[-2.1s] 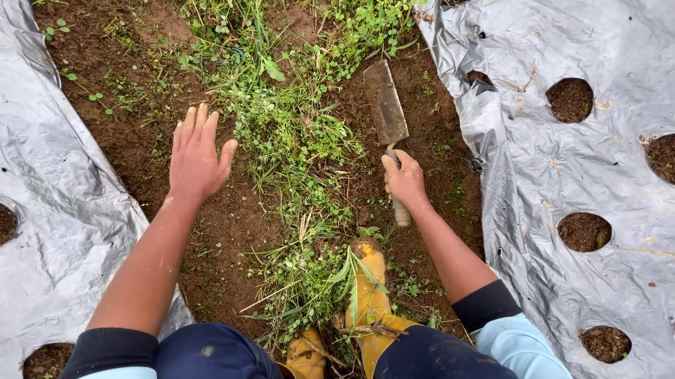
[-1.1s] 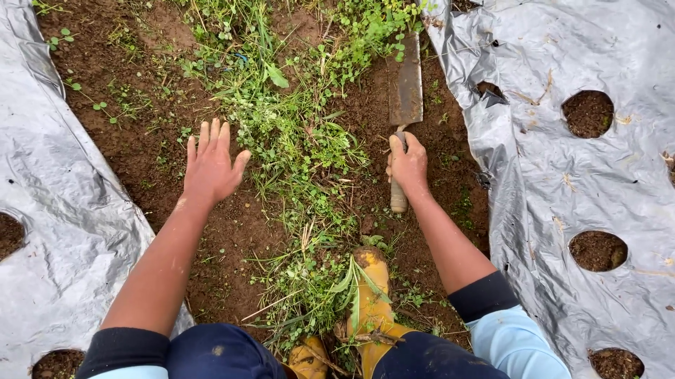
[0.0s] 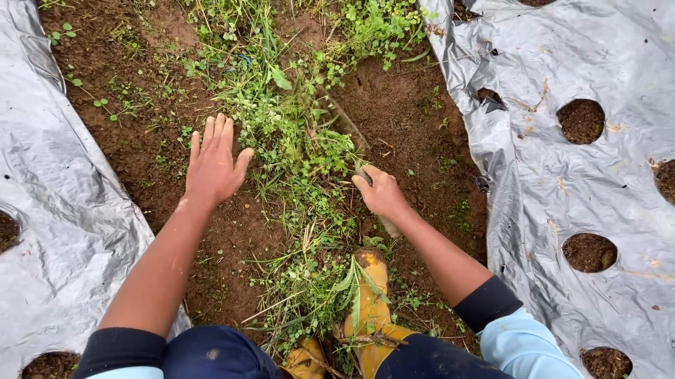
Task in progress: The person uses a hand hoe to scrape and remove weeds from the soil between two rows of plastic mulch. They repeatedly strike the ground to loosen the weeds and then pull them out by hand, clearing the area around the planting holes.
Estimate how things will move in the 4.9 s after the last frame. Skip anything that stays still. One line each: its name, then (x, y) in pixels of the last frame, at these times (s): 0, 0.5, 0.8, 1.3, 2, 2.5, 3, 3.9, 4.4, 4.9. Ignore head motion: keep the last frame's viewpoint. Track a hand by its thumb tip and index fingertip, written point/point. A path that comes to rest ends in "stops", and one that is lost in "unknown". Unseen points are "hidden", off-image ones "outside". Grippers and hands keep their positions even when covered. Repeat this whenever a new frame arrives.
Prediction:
hand hoe with rectangular metal blade: (351, 132) (360, 144) (361, 150) (369, 127) (351, 123) (367, 107) (407, 126) (407, 94) (416, 82) (404, 74)
left hand: (250, 148)/(230, 122) (224, 153)/(201, 128) (205, 159)/(180, 134) (157, 171)/(125, 135) (117, 167)/(47, 136) (101, 150)/(33, 124) (101, 152)/(34, 121) (104, 148)/(32, 121) (105, 156)/(38, 121) (104, 157)/(36, 120)
right hand: (354, 182)/(359, 176) (366, 186)/(366, 183) (374, 191)/(377, 186) (368, 166)/(363, 169) (361, 161)/(356, 159) (366, 147)/(359, 152) (398, 168)/(393, 163) (401, 136)/(394, 134) (406, 120)/(399, 123) (398, 112)/(392, 121)

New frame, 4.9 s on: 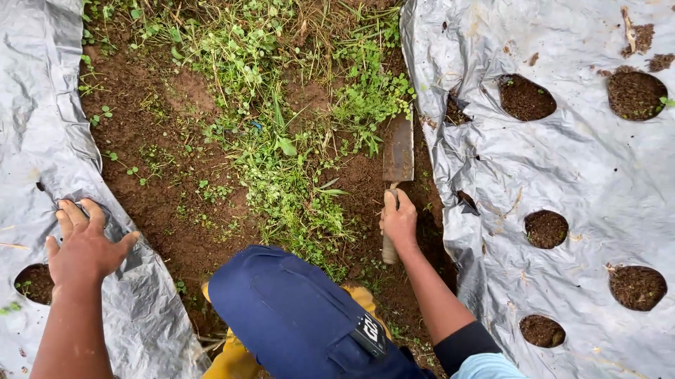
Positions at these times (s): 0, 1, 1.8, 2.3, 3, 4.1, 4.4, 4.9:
hand hoe with rectangular metal blade: (398, 160) (401, 151) (387, 133) (397, 126) (377, 160) (396, 98) (400, 42) (372, 54)
left hand: (138, 230)/(85, 199) (154, 179)/(85, 194) (121, 167)/(70, 152) (262, 172)/(242, 147) (273, 175)/(249, 149) (267, 177)/(243, 151) stops
right hand: (388, 194)/(383, 200) (393, 189)/(391, 203) (383, 170)/(380, 183) (392, 163)/(388, 162) (374, 198)/(381, 193) (391, 137)/(395, 137) (385, 86)/(396, 86) (368, 94)/(373, 96)

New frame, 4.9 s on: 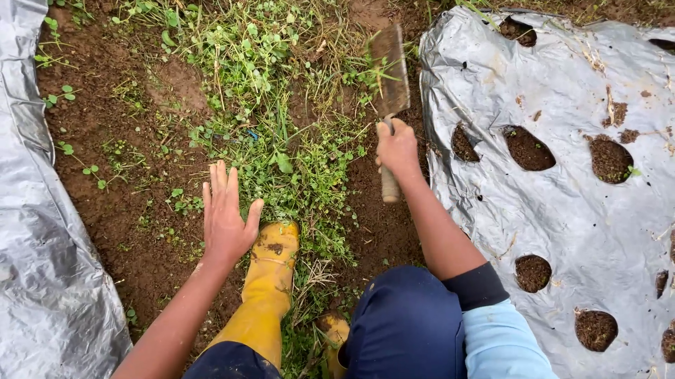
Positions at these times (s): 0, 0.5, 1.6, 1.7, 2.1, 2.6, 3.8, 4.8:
hand hoe with rectangular metal blade: (390, 88) (391, 91) (400, 81) (396, 87) (395, 116) (386, 103) (353, 136) (362, 125)
left hand: (260, 199)/(234, 168) (239, 209)/(210, 181) (227, 223)/(196, 198) (226, 223)/(195, 199) (242, 213)/(214, 187) (237, 217)/(210, 192) (236, 226)/(208, 199) (216, 235)/(188, 211)
right hand: (382, 127)/(383, 129) (372, 133)/(378, 134) (394, 109)/(385, 111) (385, 119)/(378, 121) (391, 152)/(385, 158) (373, 135)/(367, 144) (360, 187)/(364, 184) (358, 170)/(357, 173)

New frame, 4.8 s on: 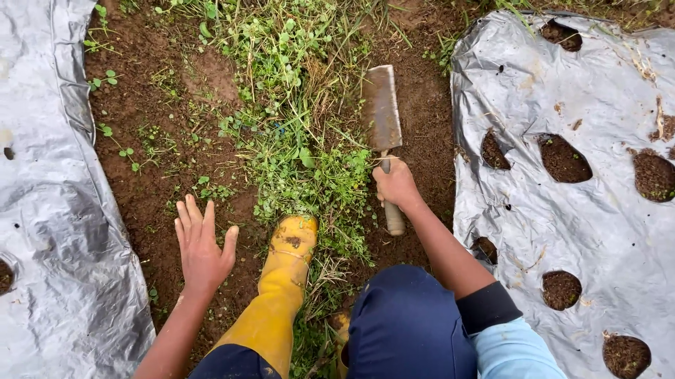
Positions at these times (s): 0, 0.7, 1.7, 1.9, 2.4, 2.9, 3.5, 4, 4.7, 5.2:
hand hoe with rectangular metal blade: (384, 124) (404, 119) (358, 130) (390, 107) (379, 91) (358, 104) (374, 104) (358, 88) (361, 73) (398, 31)
left hand: (234, 227)/(209, 203) (250, 222)/(242, 199) (213, 217)/(213, 203) (203, 211)/(201, 197) (89, 188)/(49, 166) (43, 172)/outside (35, 124)/outside (27, 116)/outside (10, 107)/outside (25, 111)/outside
right hand: (377, 170)/(376, 173) (399, 166)/(397, 171) (372, 180)/(374, 181) (378, 156)/(377, 156) (375, 141)/(375, 138) (365, 152)/(368, 153) (389, 145)/(393, 149) (381, 129)/(387, 135) (383, 102)/(396, 110) (443, 46)/(467, 53)

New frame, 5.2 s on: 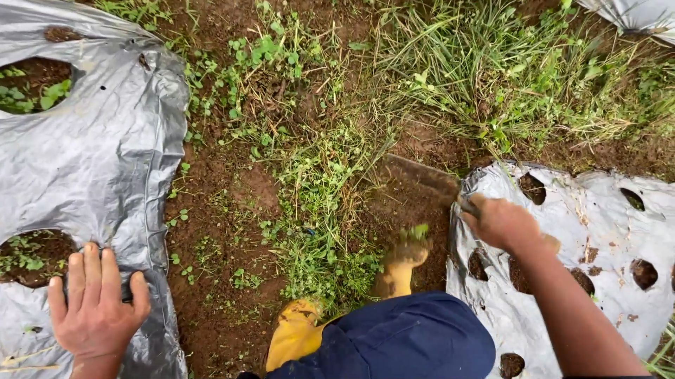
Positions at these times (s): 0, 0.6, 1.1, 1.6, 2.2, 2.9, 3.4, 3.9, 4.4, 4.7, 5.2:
hand hoe with rectangular metal blade: (427, 184) (394, 133) (317, 9) (384, 132) (277, 73) (367, 58) (378, 69) (300, 69) (307, 90) (369, 156) (354, 113)
left hand: (136, 272)/(108, 252) (139, 276)/(111, 257) (145, 275)/(121, 254) (144, 277)/(121, 257) stops
right hand: (462, 212)/(478, 218) (418, 163)/(428, 166) (354, 48)/(366, 53) (394, 136)/(399, 135) (336, 101)/(338, 106) (404, 101)/(400, 100) (396, 113)/(398, 115) (349, 104)/(352, 109) (355, 121)/(357, 125) (392, 161)/(397, 160) (396, 137)/(404, 140)

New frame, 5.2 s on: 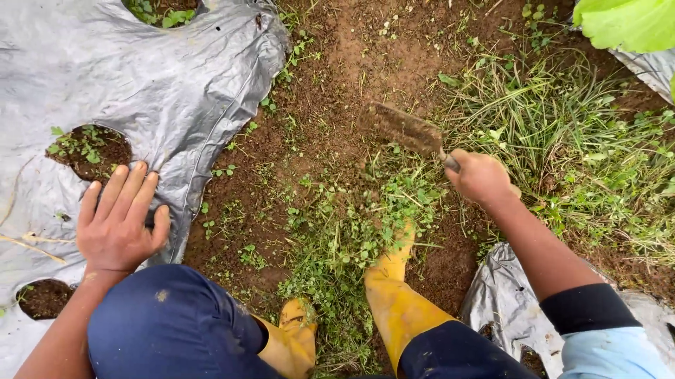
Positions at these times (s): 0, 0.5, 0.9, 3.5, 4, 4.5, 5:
hand hoe with rectangular metal blade: (416, 133) (499, 110) (443, 152) (451, 225) (463, 217) (451, 64) (430, 11)
right hand: (448, 170)/(454, 176) (508, 161)/(515, 173) (464, 193)/(468, 199) (449, 265)/(444, 264) (460, 257)/(456, 263) (459, 115)/(463, 112) (440, 46)/(445, 65)

